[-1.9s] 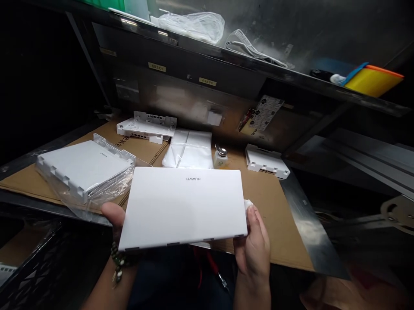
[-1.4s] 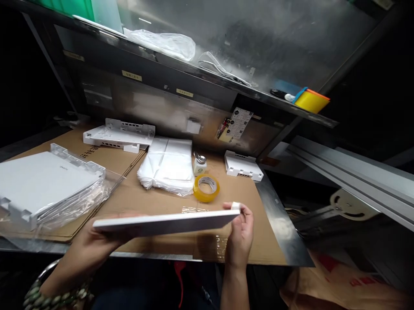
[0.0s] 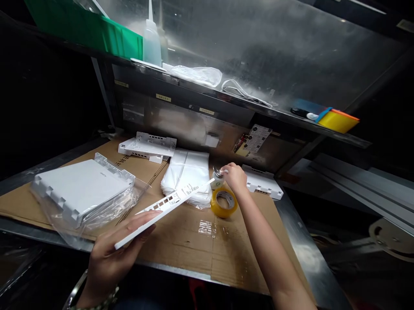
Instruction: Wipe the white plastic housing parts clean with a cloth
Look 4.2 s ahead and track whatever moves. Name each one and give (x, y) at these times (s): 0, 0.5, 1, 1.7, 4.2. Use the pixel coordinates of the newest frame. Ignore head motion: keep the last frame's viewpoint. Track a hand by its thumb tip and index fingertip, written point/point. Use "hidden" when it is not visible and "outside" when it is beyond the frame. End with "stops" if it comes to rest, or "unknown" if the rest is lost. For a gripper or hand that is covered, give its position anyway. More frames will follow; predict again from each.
white plastic housing cover: (165, 209) (171, 217) (174, 222) (204, 205) (170, 236)
small white wiping cloth: (222, 172) (210, 212) (198, 233) (241, 226) (235, 203)
left hand: (154, 227)/(156, 217) (163, 236)/(173, 229) (157, 244)/(175, 233) unknown
right hand: (221, 168)/(223, 170) (200, 215)/(198, 212) (196, 225)/(193, 221) (235, 232)/(241, 220) (237, 204)/(233, 201)

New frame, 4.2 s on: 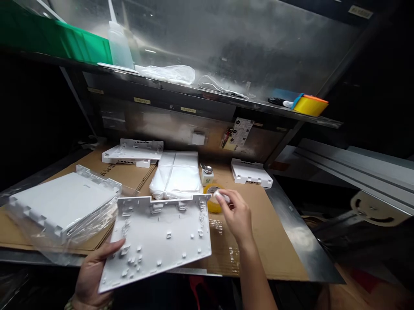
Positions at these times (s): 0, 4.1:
white plastic housing cover: (160, 239) (246, 230)
left hand: (123, 233)/(127, 212) (181, 192)/(182, 182)
right hand: (222, 197)/(219, 195) (282, 247)/(270, 239)

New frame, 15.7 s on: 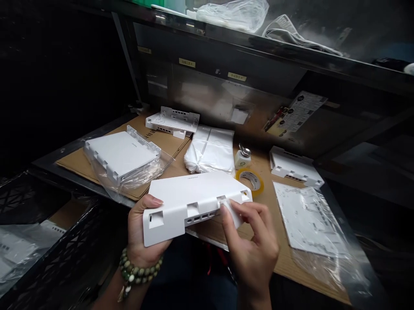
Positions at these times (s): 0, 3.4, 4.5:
white plastic housing cover: (194, 202) hidden (206, 199)
small white wiping cloth: (232, 214) (174, 233) (202, 231)
right hand: (224, 211)/(227, 204) (181, 245)/(172, 244) (200, 236)/(203, 222)

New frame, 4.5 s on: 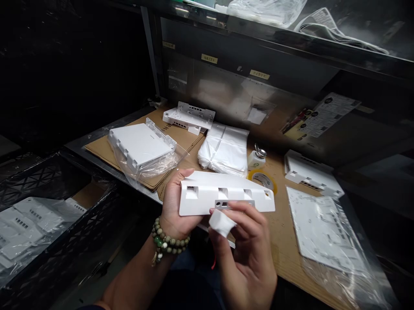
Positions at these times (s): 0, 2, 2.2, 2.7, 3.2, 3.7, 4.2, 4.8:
white plastic housing cover: (223, 195) (247, 169) (235, 179) (233, 207) (254, 203) (255, 188) (237, 183) (222, 179)
small white wiping cloth: (221, 223) (194, 215) (353, 264) (314, 221) (368, 242) (318, 225) (221, 223) (273, 219)
left hand: (197, 172)/(205, 168) (220, 148)/(242, 152) (185, 148)/(215, 159) (208, 188)/(209, 181) (248, 205)/(242, 198) (208, 168)/(214, 158) unknown
right hand: (218, 228)/(224, 214) (205, 226)/(213, 217) (319, 250)/(343, 254) (316, 222)/(299, 211) (370, 247)/(362, 237) (314, 230)/(307, 219) (221, 228)/(221, 214) (262, 218)/(261, 210)

